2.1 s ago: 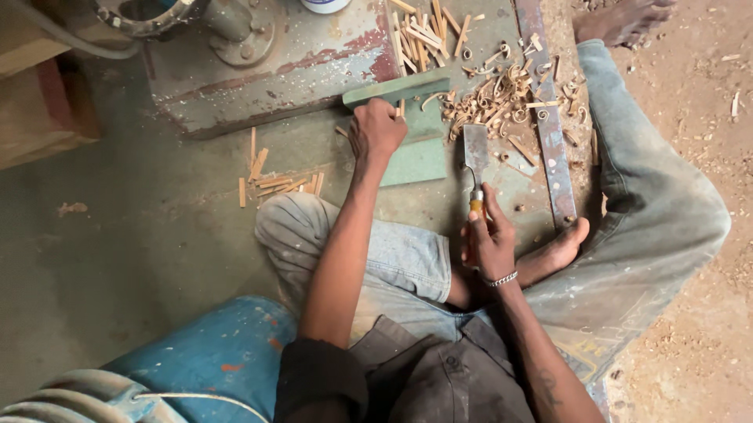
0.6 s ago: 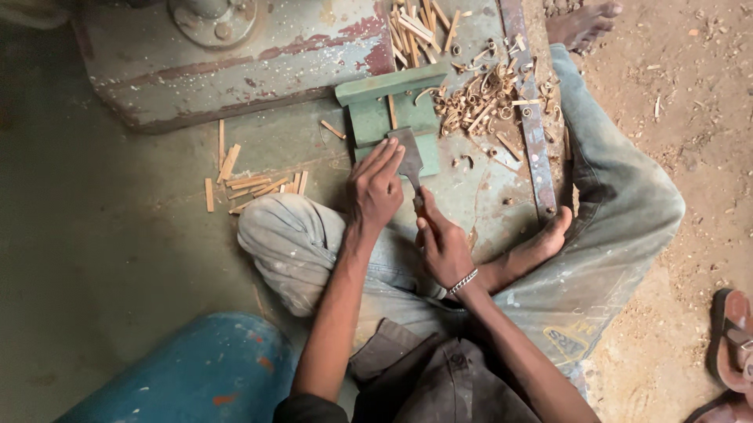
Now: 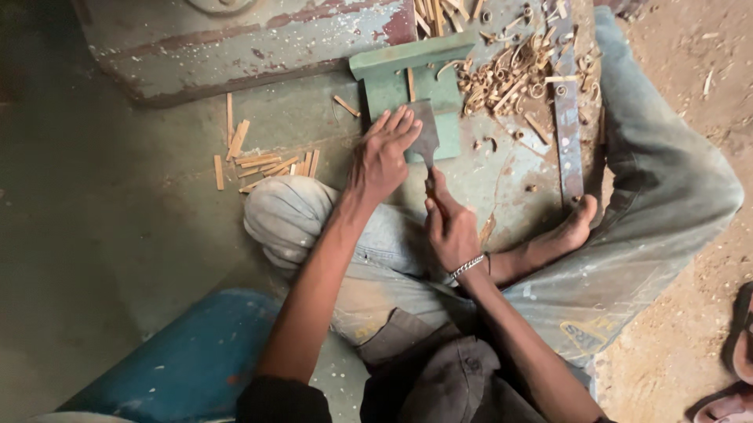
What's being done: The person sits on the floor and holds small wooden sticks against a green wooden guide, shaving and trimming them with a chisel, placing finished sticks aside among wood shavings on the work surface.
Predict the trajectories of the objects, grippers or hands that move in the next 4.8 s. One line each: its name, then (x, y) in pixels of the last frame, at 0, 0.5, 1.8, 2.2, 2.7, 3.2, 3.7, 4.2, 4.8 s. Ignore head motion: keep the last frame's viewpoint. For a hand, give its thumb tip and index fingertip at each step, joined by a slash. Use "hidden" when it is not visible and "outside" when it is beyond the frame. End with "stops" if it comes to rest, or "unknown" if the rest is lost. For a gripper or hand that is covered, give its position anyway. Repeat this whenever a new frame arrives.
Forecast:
wide chisel with orange handle: (429, 167) (432, 140) (431, 171) (423, 134) (441, 130) (478, 139) (479, 140) (475, 149) (440, 163)
left hand: (397, 144)/(417, 118) (393, 126)/(411, 87) (399, 153)/(422, 125) (405, 118)/(420, 82) (405, 81)/(404, 58) (397, 70)/(390, 65) (402, 85)/(397, 67) (395, 67)/(392, 67) (433, 152)/(427, 125)
right hand: (432, 199)/(435, 164) (435, 176)/(452, 139) (437, 205)/(441, 174) (427, 158)/(430, 131) (446, 154)/(448, 121) (483, 174)/(490, 141) (483, 171)/(490, 139) (477, 180)/(485, 146) (446, 193)/(451, 159)

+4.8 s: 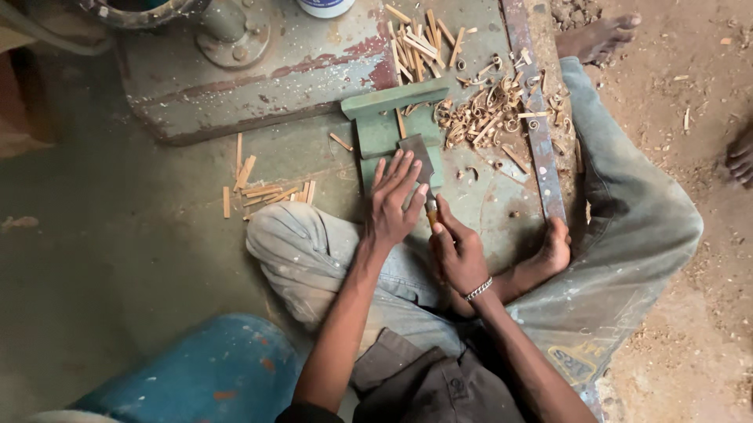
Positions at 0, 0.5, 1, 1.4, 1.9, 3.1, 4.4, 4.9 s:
wide chisel with orange handle: (429, 196) (430, 197) (421, 172) (433, 193) (432, 185) (460, 184) (504, 176) (502, 175)
small flat wooden stick: (400, 123) (400, 123) (400, 123) (400, 123) (400, 123) (370, 124) (459, 130) (483, 137)
left hand: (422, 186)/(416, 162) (430, 192)/(419, 162) (434, 163)/(412, 128) (433, 181)/(421, 153) (438, 179)/(417, 147) (365, 130)/(363, 134) (447, 130)/(453, 132) (456, 143)/(471, 132)
right hand: (435, 223)/(439, 193) (438, 229)/(439, 199) (425, 192)/(423, 172) (442, 220)/(441, 191) (436, 212)/(438, 188) (460, 213)/(470, 184) (491, 205)/(514, 176) (494, 205)/(511, 176)

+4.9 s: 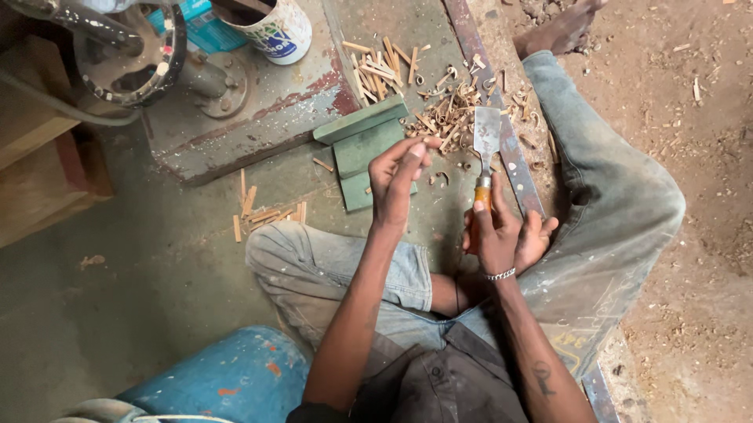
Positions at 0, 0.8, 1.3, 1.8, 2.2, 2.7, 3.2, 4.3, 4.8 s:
wide chisel with orange handle: (485, 175) (444, 207) (501, 186) (445, 214) (519, 179) (492, 175) (474, 180) (421, 195) (416, 191)
small flat wooden stick: (424, 143) (406, 133) (438, 161) (408, 143) (443, 191) (348, 110) hidden hidden hidden
thin split wooden stick: (375, 185) (375, 185) (375, 185) (375, 185) (375, 185) (375, 185) (379, 172) (376, 138) (376, 138)
left hand: (418, 152)/(433, 140) (407, 146)/(403, 114) (434, 177)/(435, 151) (409, 153)/(403, 120) (434, 189)/(436, 169) (351, 122)/(352, 111) (377, 175)/(376, 168) (396, 191)/(393, 169) (409, 188)/(402, 166)
right hand: (479, 205)/(496, 175) (453, 236)/(456, 202) (499, 222)/(508, 187) (454, 246)/(454, 211) (517, 207)/(531, 176) (519, 207)/(499, 174) (478, 206)/(483, 176) (431, 219)/(430, 192) (424, 213)/(424, 187)

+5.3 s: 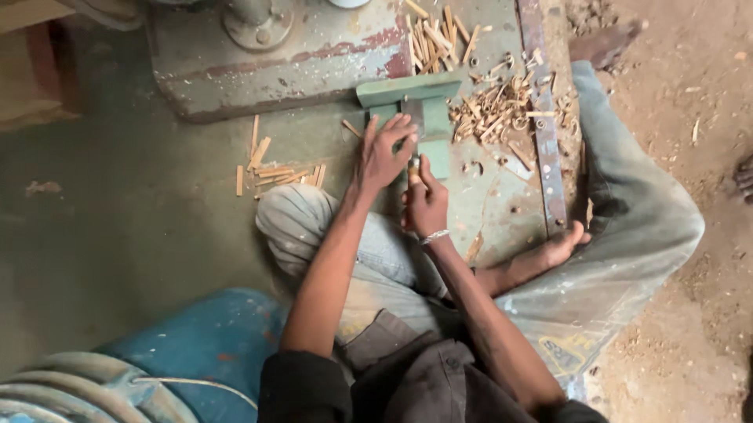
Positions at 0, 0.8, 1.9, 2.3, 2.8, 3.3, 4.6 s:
wide chisel with orange handle: (414, 159) (463, 193) (434, 183) (430, 171) (465, 183) (470, 210) (444, 188)
left hand: (416, 136)/(417, 124) (406, 103)/(400, 105) (436, 174)/(435, 153) (430, 160)/(434, 141) (422, 177)/(427, 160) (427, 169)/(420, 150) (417, 182)/(434, 150)
right hand: (416, 178)/(420, 155) (464, 218)/(471, 190) (441, 212)/(443, 185) (434, 205)/(440, 181) (465, 210)/(475, 182) (469, 237)/(480, 208) (454, 214)/(452, 189)

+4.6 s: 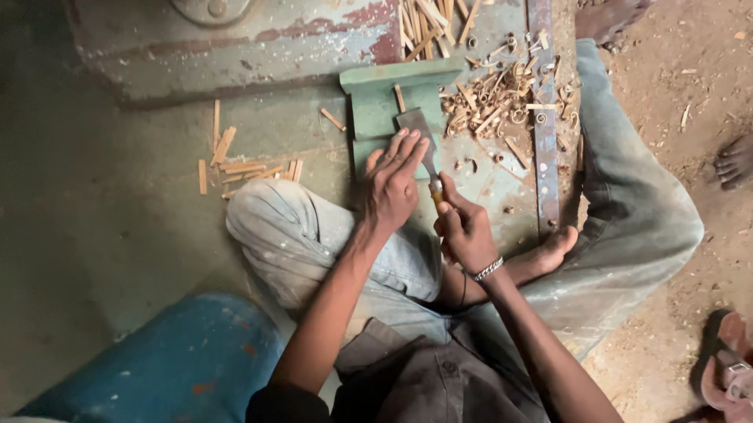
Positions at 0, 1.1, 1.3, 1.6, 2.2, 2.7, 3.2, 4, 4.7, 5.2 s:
wide chisel with orange handle: (433, 179) (408, 146) (423, 165) (435, 158) (434, 157) (446, 157) (451, 158) (454, 160) (454, 186) (428, 186)
thin split wooden stick: (400, 99) (400, 99) (400, 99) (389, 93) (428, 70) hidden hidden hidden hidden hidden
small flat wooden stick: hidden hidden hidden hidden hidden hidden (284, 148) (387, 104) (398, 109) (394, 106)
left hand: (403, 171)/(423, 138) (382, 139)/(407, 103) (376, 119)/(379, 79) (385, 92)/(375, 77) (399, 75)/(403, 61) (307, 89)/(303, 86) (270, 149)/(263, 144) (383, 91)/(370, 95) (399, 80)/(385, 94) (428, 179)/(426, 152)
right hand: (443, 207)/(440, 179) (408, 171)/(415, 143) (425, 192)/(431, 160) (434, 187)/(442, 155) (431, 184)/(442, 152) (442, 183)/(453, 152) (446, 184)/(459, 151) (450, 187)/(464, 154) (452, 214)/(465, 179) (434, 217)/(437, 183)

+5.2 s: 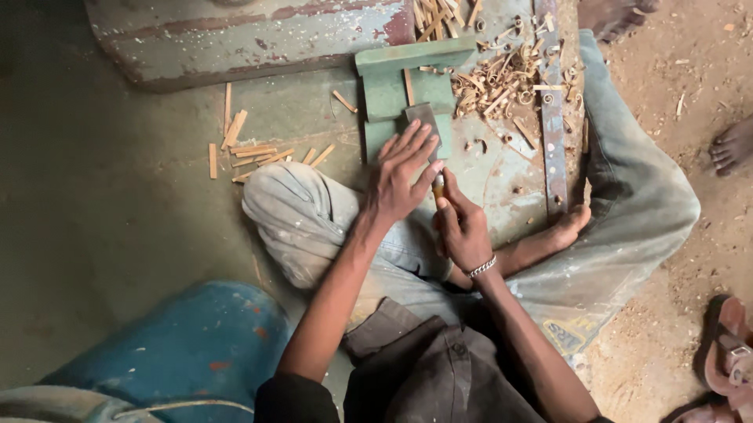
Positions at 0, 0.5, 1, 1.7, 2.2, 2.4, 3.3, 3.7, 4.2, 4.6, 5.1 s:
wide chisel with orange handle: (435, 172) (435, 173) (425, 136) (434, 168) (421, 136) (419, 129) (421, 155) (413, 128) (418, 156) (418, 147) (419, 132)
left hand: (437, 164)/(433, 138) (437, 166)/(434, 140) (438, 127)/(426, 101) (443, 164)/(433, 135) (432, 123)/(428, 97) (424, 118)/(423, 91) (425, 142)/(430, 122) (419, 101)/(422, 82) (423, 134)/(419, 107) (422, 133)/(418, 108) (422, 114)/(419, 86)
right hand: (443, 202)/(444, 169) (441, 206)/(444, 173) (429, 173)/(432, 145) (443, 203)/(444, 177) (423, 164)/(428, 138) (419, 153)/(422, 125) (426, 184)/(428, 153) (413, 145)/(418, 118) (423, 177)/(423, 148) (420, 174)/(421, 148) (421, 159)/(422, 131)

